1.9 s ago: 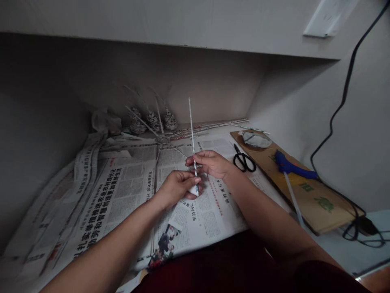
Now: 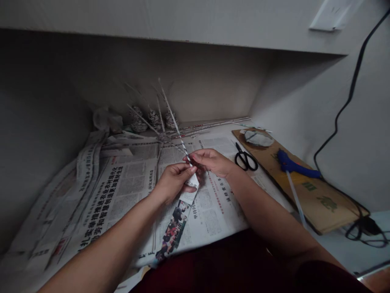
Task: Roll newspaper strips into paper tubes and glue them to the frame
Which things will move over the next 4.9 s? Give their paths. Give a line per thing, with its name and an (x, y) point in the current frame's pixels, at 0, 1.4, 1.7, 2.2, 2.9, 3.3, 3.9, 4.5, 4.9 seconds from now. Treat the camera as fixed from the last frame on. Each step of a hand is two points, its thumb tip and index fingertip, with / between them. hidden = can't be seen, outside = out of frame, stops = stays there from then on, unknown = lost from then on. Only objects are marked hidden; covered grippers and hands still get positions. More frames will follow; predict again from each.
rolled newspaper tube: (183, 146) (156, 134) (157, 134) (186, 140) (195, 141) (197, 139) (195, 138) (196, 133) (197, 132)
left hand: (199, 168)/(200, 172) (179, 151)/(180, 153) (180, 151)/(181, 154) (199, 168)/(200, 171) (205, 177)/(204, 182) stops
right hand: (193, 156)/(185, 160) (185, 167)/(189, 169) (184, 169)/(187, 175) (193, 154)/(183, 158) (194, 157)/(194, 161) (194, 155)/(195, 159) (195, 156)/(195, 159) (194, 158)/(194, 160) (194, 158)/(192, 161)

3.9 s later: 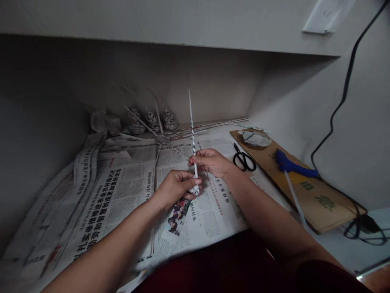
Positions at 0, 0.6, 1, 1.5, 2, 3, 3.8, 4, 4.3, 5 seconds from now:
rolled newspaper tube: (193, 140) (194, 135) (195, 134) (192, 132) (184, 128) (190, 130) (189, 131) (191, 129) (190, 129) (194, 126)
right hand: (193, 157)/(193, 161) (192, 160)/(192, 162) (192, 160)/(190, 163) (190, 164)/(193, 166) (251, 137)/(252, 136) (189, 156)/(187, 158) (192, 157)/(188, 160) (191, 157)/(190, 159) (190, 159)/(189, 160) (192, 155)/(192, 157)

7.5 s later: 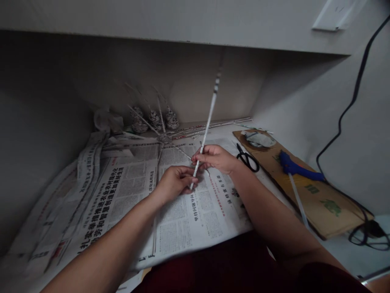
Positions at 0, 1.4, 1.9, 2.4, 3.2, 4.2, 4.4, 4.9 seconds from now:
rolled newspaper tube: (208, 122) hidden (200, 133) (207, 127) (217, 156) (220, 219) (219, 230) (216, 223)
left hand: (199, 179)/(200, 176) (259, 159)/(269, 144) (270, 135)/(261, 138) (299, 145)/(278, 154) (142, 248)/(150, 244) (175, 160)/(175, 163) (174, 162)/(176, 163) (170, 159)/(173, 160)

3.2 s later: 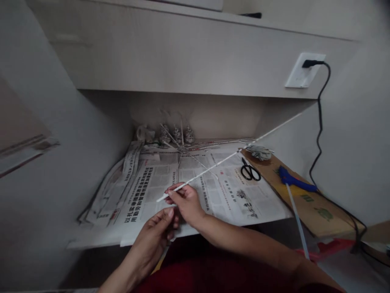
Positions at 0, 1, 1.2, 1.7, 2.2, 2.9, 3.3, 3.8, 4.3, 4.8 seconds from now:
rolled newspaper tube: (225, 159) (226, 204) (225, 212) (223, 207) (222, 206) (224, 215) (223, 210) (226, 209) (226, 210) (225, 217)
left hand: (176, 211)/(178, 214) (195, 161)/(196, 163) (194, 163)/(196, 164) (192, 161)/(194, 162) (193, 162)/(194, 162) (195, 163)/(197, 164) (195, 164)/(198, 165) (196, 164)/(200, 164) (197, 164)/(201, 166) (198, 166)/(201, 167)
right hand: (169, 191)/(170, 191) (233, 221)/(233, 200) (229, 220)/(227, 224) (224, 212)/(225, 221) (221, 208)/(221, 217) (220, 204)/(214, 217) (215, 200)/(215, 207) (213, 193)/(215, 196) (208, 191)/(210, 194) (207, 186)/(206, 194)

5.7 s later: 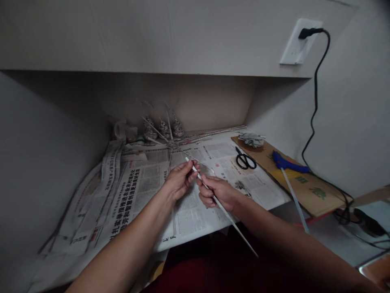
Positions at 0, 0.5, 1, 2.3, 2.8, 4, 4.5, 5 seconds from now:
rolled newspaper tube: (227, 214) (228, 215) (230, 215) (225, 210) (225, 209) (225, 210) (226, 212) (218, 202)
left hand: (193, 161)/(196, 162) (195, 163)/(197, 163) (195, 163)/(197, 163) (186, 156)/(189, 158) (188, 157)/(190, 160) (190, 159)/(190, 161) (191, 160)/(191, 162) (167, 153)/(175, 156)
right hand: (201, 174)/(200, 185) (202, 174)/(202, 184) (202, 175)/(202, 187) (203, 185)/(201, 193) (201, 178)/(197, 187) (198, 178)/(196, 186) (197, 179)/(198, 187) (217, 206)/(219, 210)

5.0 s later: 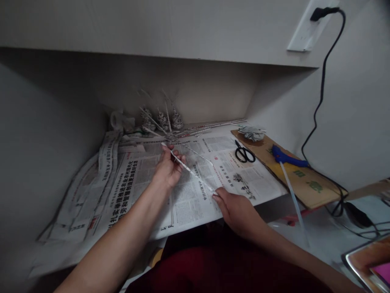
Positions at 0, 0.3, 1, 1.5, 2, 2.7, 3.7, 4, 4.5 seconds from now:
rolled newspaper tube: (216, 194) (211, 203) (208, 192) (210, 191) (210, 191) (216, 196) (212, 197) (213, 195) (213, 194)
left hand: (165, 145)/(173, 148) (159, 145)/(166, 147) (161, 149)/(167, 149) (163, 148)/(169, 150) (168, 145)/(174, 146) (173, 147)/(176, 146) (171, 142)/(173, 140) (170, 143)/(174, 141) (173, 144)/(177, 143)
right hand: (215, 198)/(216, 201) (213, 196)/(207, 215) (198, 185)/(203, 191) (197, 181)/(201, 186) (199, 179)/(202, 185) (216, 192)/(210, 206) (213, 190)/(208, 208) (210, 187)/(209, 202) (207, 181)/(203, 193)

